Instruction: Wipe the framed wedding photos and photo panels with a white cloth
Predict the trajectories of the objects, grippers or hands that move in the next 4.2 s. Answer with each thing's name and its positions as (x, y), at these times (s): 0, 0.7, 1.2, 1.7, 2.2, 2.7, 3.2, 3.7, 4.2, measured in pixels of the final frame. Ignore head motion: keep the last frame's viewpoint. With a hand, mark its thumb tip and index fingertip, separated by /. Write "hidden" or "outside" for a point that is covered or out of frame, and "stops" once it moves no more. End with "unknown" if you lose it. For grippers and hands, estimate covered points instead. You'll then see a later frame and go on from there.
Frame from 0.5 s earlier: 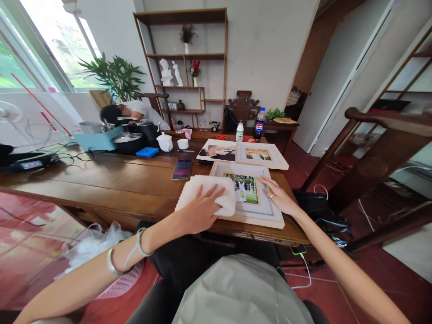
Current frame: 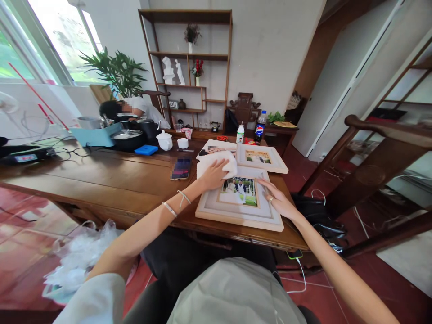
white cloth: (217, 166) (219, 194) (223, 175) (239, 199) (234, 178) (241, 202) (246, 170) (231, 167) (221, 182)
left hand: (225, 179)/(227, 174) (229, 208)/(232, 203) (229, 189)/(233, 184) (244, 217)/(248, 208) (239, 192)/(243, 190) (249, 219)/(251, 216) (247, 182)/(257, 178) (232, 179)/(240, 179) (226, 198)/(234, 196)

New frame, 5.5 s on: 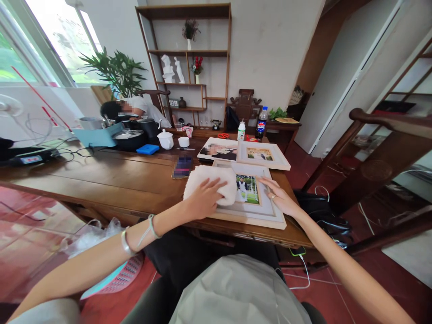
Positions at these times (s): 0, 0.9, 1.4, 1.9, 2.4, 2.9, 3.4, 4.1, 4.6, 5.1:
white cloth: (211, 185) (223, 198) (225, 165) (226, 203) (228, 167) (234, 209) (232, 172) (248, 202) (211, 186) (248, 167)
left hand: (212, 200)/(221, 198) (227, 217)/(233, 215) (231, 179)/(233, 173) (234, 223)/(241, 212) (237, 183)/(239, 178) (245, 237)/(247, 231) (238, 186)/(244, 184) (259, 226)/(263, 218) (217, 202)/(224, 202) (251, 179)/(259, 178)

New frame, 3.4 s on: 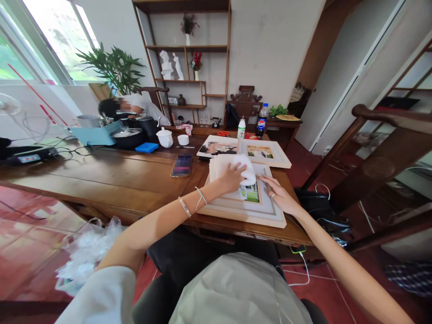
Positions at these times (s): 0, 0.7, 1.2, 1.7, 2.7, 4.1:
white cloth: (232, 170) (248, 201) (210, 184) (249, 165) (218, 197) (226, 172)
left hand: (238, 184)/(244, 182) (259, 224)/(263, 216) (217, 201)/(224, 200) (251, 177)/(259, 176) (225, 210)/(231, 205) (232, 188)/(237, 184)

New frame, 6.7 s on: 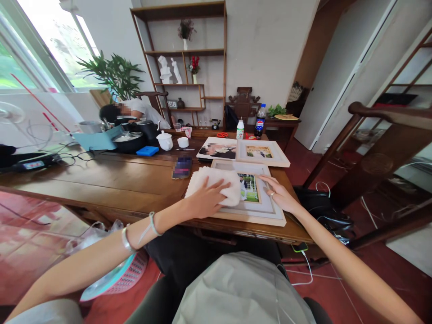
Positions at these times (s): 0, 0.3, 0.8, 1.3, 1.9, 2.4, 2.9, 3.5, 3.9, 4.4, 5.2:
white cloth: (213, 186) (241, 169) (220, 163) (219, 198) (221, 170) (224, 190) (222, 172) (223, 174) (228, 176) (233, 186) (242, 164)
left hand: (220, 204)/(224, 202) (243, 182)/(250, 180) (222, 175)/(230, 176) (218, 218)/(230, 215) (229, 184)/(233, 179) (232, 209)/(238, 202) (231, 187)/(233, 182) (233, 188)/(234, 182) (238, 193)/(240, 191) (244, 204)/(244, 198) (246, 174)/(250, 175)

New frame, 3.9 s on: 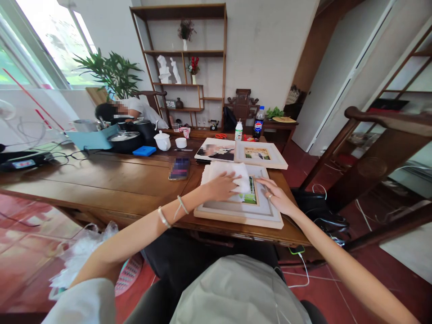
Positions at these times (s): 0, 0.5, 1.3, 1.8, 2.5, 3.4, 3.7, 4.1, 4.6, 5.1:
white cloth: (226, 177) (232, 188) (241, 165) (245, 205) (239, 200) (207, 194) (217, 171) (215, 189) (219, 183) (221, 179)
left hand: (237, 195)/(238, 193) (242, 206)/(243, 200) (245, 176)/(248, 177) (254, 222)/(252, 221) (250, 217)/(250, 213) (214, 213)/(217, 209) (226, 185)/(228, 179) (226, 209)/(228, 204) (229, 200)/(232, 192) (224, 193)/(231, 189)

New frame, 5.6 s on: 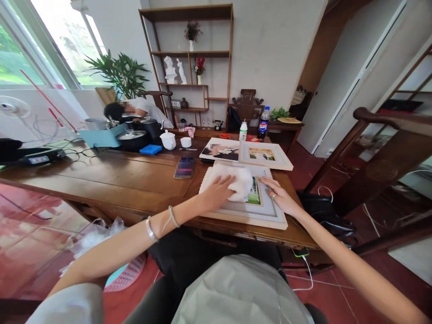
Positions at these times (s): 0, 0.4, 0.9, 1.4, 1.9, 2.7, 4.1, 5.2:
white cloth: (226, 183) (226, 170) (233, 202) (240, 176) (254, 214) (224, 187) (223, 203) (233, 202)
left hand: (226, 198)/(231, 193) (232, 184)/(233, 180) (244, 223)/(244, 215) (248, 193)/(249, 189) (277, 235)/(263, 229) (239, 201)/(238, 198) (231, 227)/(234, 223) (249, 221)/(244, 219)

